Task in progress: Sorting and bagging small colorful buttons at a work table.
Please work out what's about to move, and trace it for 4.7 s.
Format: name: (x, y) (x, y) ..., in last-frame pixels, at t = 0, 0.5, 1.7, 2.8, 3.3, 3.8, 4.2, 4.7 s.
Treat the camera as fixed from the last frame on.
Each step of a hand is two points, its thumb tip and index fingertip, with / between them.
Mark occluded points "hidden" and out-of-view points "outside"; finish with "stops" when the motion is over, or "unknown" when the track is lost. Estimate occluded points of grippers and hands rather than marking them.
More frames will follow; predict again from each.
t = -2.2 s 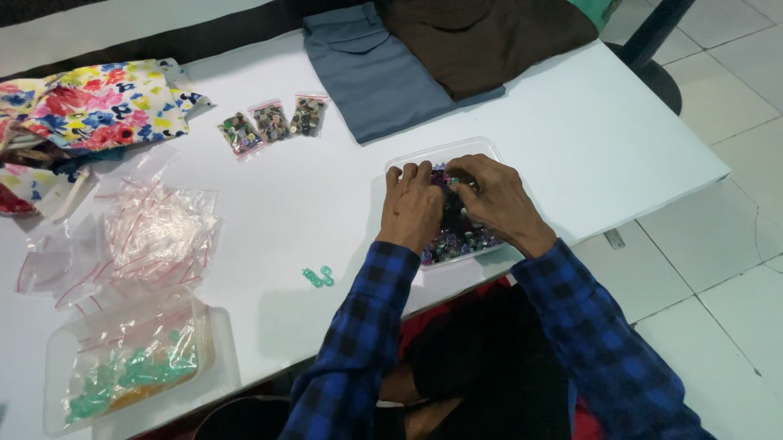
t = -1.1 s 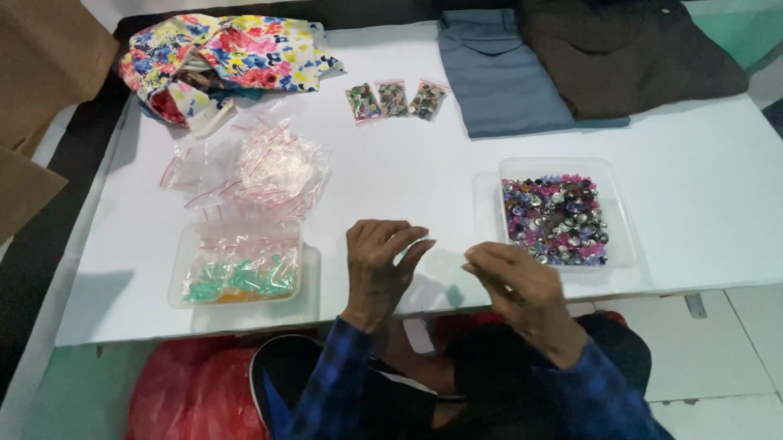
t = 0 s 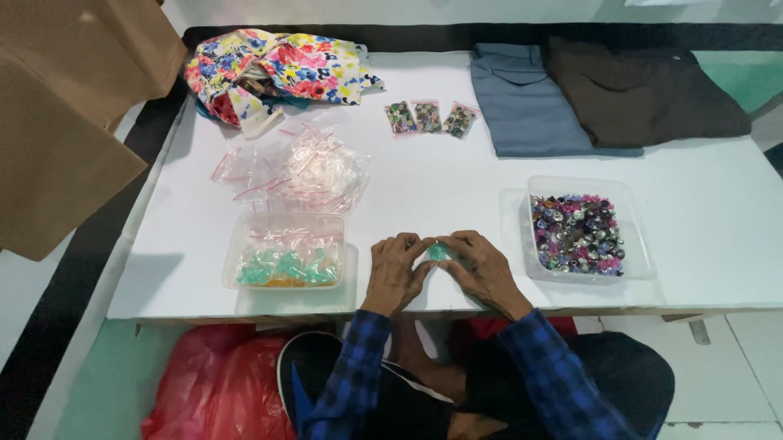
left hand: (434, 263)/(434, 240) (435, 263)/(427, 233) (435, 263)/(436, 243) (430, 262)/(426, 241) (432, 263)/(426, 238) (473, 252)/(471, 235) (562, 243)/(571, 232) (552, 243)/(586, 221)
right hand: (441, 262)/(440, 240) (444, 261)/(442, 240) (448, 255)/(444, 240) (446, 258)/(443, 238) (447, 258)/(448, 235) (547, 253)/(545, 237) (614, 249)/(603, 239) (609, 208)/(585, 202)

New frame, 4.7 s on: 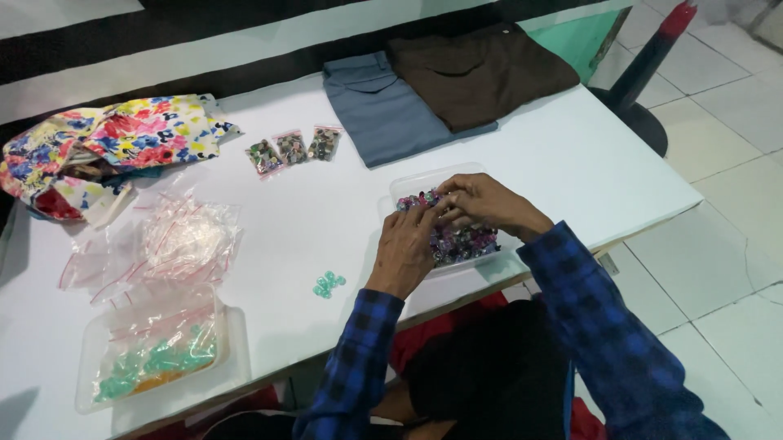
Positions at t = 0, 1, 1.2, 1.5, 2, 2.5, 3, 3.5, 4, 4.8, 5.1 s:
teal button: hidden hidden hidden (351, 286) (326, 293) hidden hidden hidden hidden hidden hidden
left hand: (420, 242)/(441, 212) (421, 237)/(426, 216) (412, 229)/(415, 205) (321, 289)/(313, 273) (313, 307)/(294, 287) (312, 305)/(298, 282) stops
right hand: (449, 196)/(433, 195) (438, 217)/(428, 207) (426, 209)/(418, 196) (347, 293)/(345, 283) (328, 300)/(326, 280) (320, 299)/(312, 275) (317, 299)/(306, 274) (322, 296)/(313, 271) (327, 293)/(319, 282) (324, 294)/(315, 269) (324, 291)/(317, 263)

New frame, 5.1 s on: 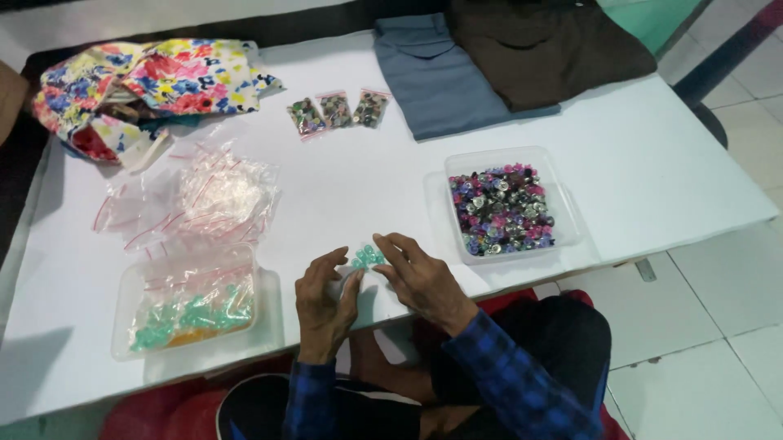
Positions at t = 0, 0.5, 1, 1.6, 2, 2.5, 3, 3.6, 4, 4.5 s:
left hand: (361, 273)/(347, 249) (486, 238)/(485, 234) (478, 235)/(490, 231) (468, 210)/(481, 194) (457, 220)/(484, 192) (460, 220)/(483, 199) (465, 227)/(479, 197) (460, 224)/(478, 189) (466, 215)/(480, 194) (480, 218)/(482, 212)
right hand: (376, 266)/(372, 236) (518, 239)/(498, 243) (527, 203)/(496, 200) (485, 234)/(481, 224) (515, 221)/(515, 215) (497, 229)/(493, 218) (508, 214)/(502, 206) (479, 221)/(475, 210) (489, 219)/(482, 209) (496, 211)/(484, 211)

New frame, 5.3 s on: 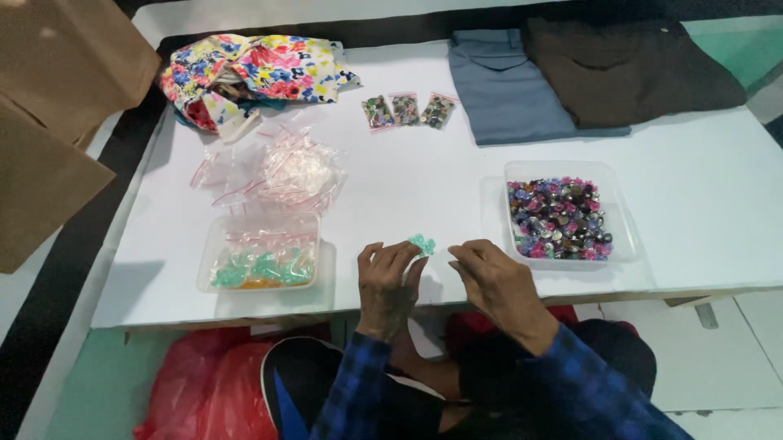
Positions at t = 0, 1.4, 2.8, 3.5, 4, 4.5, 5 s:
small clear zip bag: hidden hidden (319, 179) (359, 195) (387, 189) (383, 210) (366, 204)
left hand: (426, 257)/(420, 250) (414, 269)/(394, 243) (337, 230)/(324, 209) (348, 225)/(356, 209) (380, 205)/(378, 207) (378, 222)/(384, 219) (376, 222)/(380, 220)
right hand: (454, 264)/(450, 254) (420, 260)/(424, 228) (325, 185)/(324, 183) (381, 183)/(371, 181) (411, 189)/(420, 159) (390, 212)/(381, 206) (377, 220)/(377, 179)

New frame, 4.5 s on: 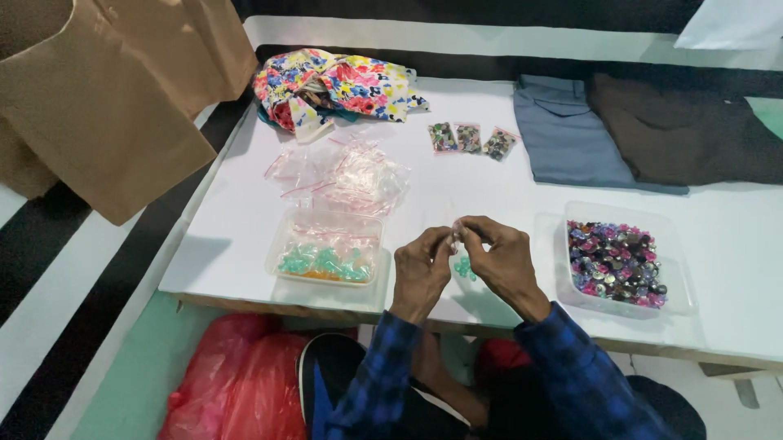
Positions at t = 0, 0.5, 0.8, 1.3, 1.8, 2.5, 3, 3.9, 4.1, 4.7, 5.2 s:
small clear zip bag: (455, 227) (442, 219) (438, 217) (441, 226) (444, 234) (451, 256) (434, 267) (437, 261) stops
left hand: (449, 237)/(455, 236) (446, 237)/(451, 236) (439, 237)/(442, 233) (435, 230)/(436, 227) (431, 232)/(434, 233) (448, 260)/(444, 262) (430, 252)/(420, 253) (432, 257)/(426, 250) stops
right hand: (462, 230)/(454, 224) (450, 235)/(457, 198) (466, 237)/(457, 203) (463, 245)/(450, 227) (462, 246)/(451, 245) (467, 262)/(454, 260) (476, 251)/(468, 230) (488, 264)/(482, 255) (482, 241)/(479, 229) (479, 246)/(472, 234) (477, 267)/(472, 257)

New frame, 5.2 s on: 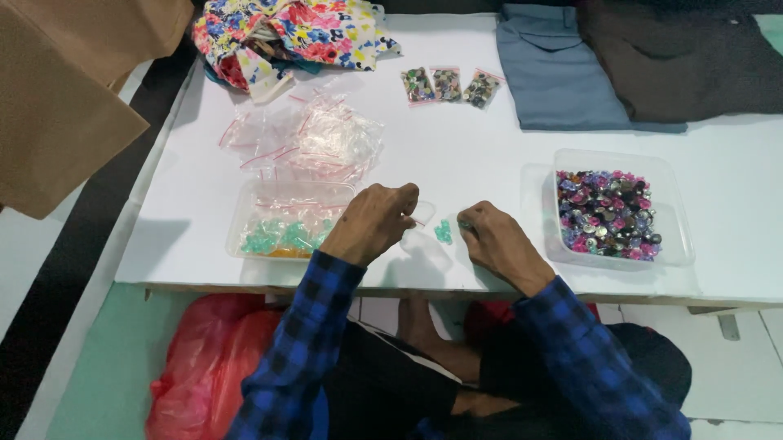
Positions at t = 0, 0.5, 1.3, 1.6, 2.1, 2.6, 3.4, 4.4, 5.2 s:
small clear zip bag: (417, 226) (421, 224) (415, 224) (412, 224) (412, 226) (405, 226) (406, 224) (391, 223) (412, 221)
bunch of teal buttons: (444, 231) (444, 231) (444, 231) (444, 231) (444, 231) (444, 231) hidden (424, 228) (406, 232)
teal button: (464, 225) (428, 203) hidden hidden hidden hidden hidden hidden hidden
left hand: (410, 223)/(405, 212) (413, 224)/(414, 211) (405, 221)/(398, 215) (403, 223)/(398, 216) (405, 223)/(399, 213) (399, 221)/(393, 214) (397, 223)/(392, 216) (383, 221)/(375, 216) (410, 217)/(400, 210)
right hand: (464, 229)/(459, 218) (434, 212)/(422, 197) (468, 230)/(450, 222) (458, 229)/(447, 223) (457, 207)/(449, 196) (452, 214)/(445, 202) (453, 221)/(447, 212) (427, 230)/(425, 219) (429, 213)/(412, 201)

